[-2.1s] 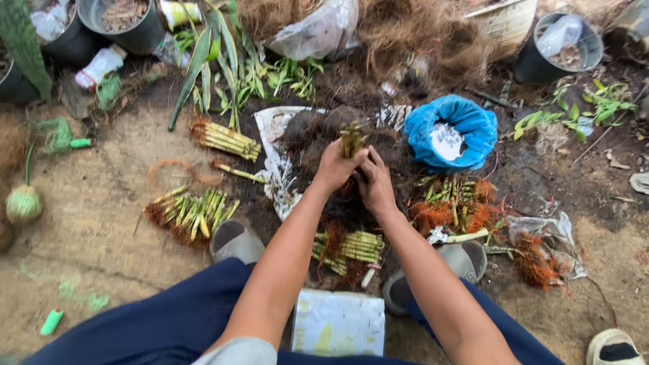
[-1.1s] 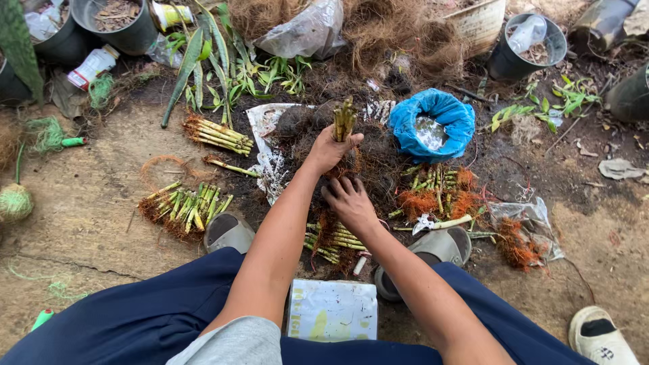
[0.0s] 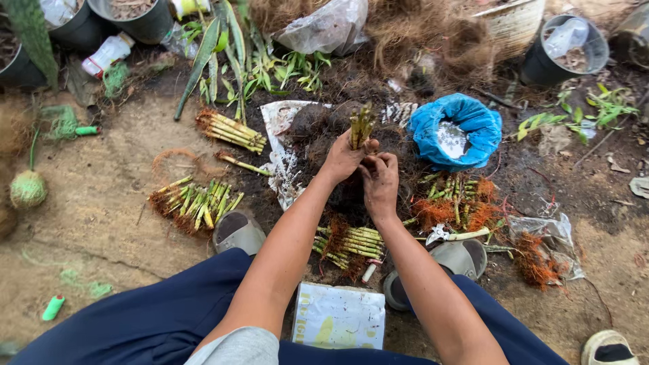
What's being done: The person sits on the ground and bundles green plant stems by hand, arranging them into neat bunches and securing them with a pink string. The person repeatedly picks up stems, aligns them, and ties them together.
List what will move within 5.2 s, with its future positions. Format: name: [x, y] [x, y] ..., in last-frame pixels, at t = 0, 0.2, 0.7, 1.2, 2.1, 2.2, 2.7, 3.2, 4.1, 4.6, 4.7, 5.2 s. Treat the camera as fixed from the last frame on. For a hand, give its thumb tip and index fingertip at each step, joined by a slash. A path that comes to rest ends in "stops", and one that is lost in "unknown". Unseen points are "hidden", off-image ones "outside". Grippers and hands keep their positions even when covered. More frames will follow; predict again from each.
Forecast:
bundle of green stems tied with pink string: [360, 132] [360, 133] [362, 128] [365, 125] [362, 128] [362, 122] [362, 131] [360, 129] [358, 132] [366, 138] [368, 138] [371, 143]
left hand: [373, 143]/[368, 138] [371, 143]/[371, 133] [375, 142]/[371, 134] [378, 141]/[370, 138] [378, 151]/[367, 145] [375, 151]/[365, 143] [372, 147]/[364, 146] [373, 145]/[371, 145] [369, 148]/[365, 133] [341, 144]/[355, 134] [345, 151]/[355, 135] [349, 159]/[354, 143]
right hand: [361, 168]/[365, 159] [359, 170]/[362, 161] [354, 167]/[368, 143] [359, 166]/[365, 141] [331, 215]/[319, 193] [333, 214]/[324, 194] [340, 208]/[331, 192] [370, 186]/[366, 183] [347, 168]/[353, 149] [345, 163]/[355, 143] [346, 162]/[359, 136] [348, 162]/[355, 141]

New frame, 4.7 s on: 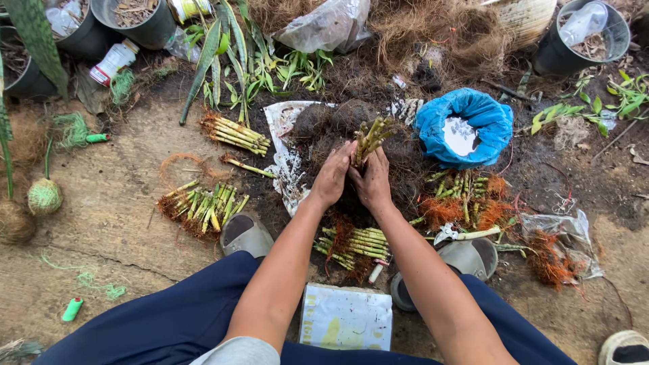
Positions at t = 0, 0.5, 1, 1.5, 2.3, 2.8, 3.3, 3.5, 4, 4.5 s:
bundle of green stems tied with pink string: [369, 141] [373, 145] [367, 147] [379, 142] [383, 136] [385, 147] [382, 144] stops
left hand: [345, 156]/[356, 137] [350, 162]/[356, 145] [365, 240]/[374, 227] [362, 225]/[374, 216] [350, 151]/[343, 135] [351, 180]/[346, 153] [360, 188]/[347, 151] [357, 191]/[344, 151] [362, 184]/[349, 145] [348, 174]/[349, 154]
right hand: [348, 165]/[360, 139] [349, 165]/[357, 143] [347, 168]/[352, 151] [350, 164]/[354, 149] [353, 163]/[360, 147] [349, 161]/[354, 153] [350, 159]/[359, 144] stops

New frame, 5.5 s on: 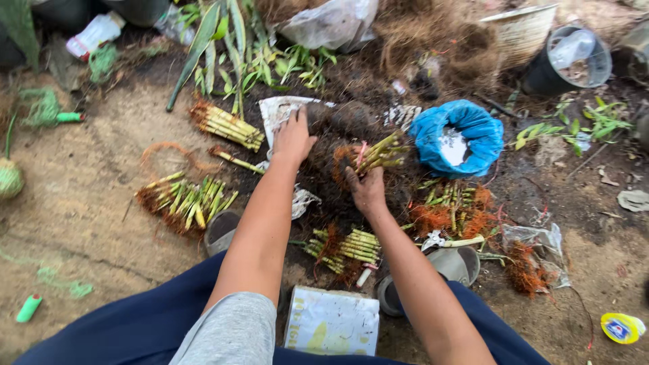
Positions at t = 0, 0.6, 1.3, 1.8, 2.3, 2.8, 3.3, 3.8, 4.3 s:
left hand: [313, 140]/[302, 106] [299, 132]/[297, 121] [287, 121]/[278, 114] [284, 120]/[272, 107] [267, 94]/[257, 83] [282, 133]/[278, 128] [362, 142]/[359, 142] [351, 148]/[347, 143] [345, 150]/[354, 136]

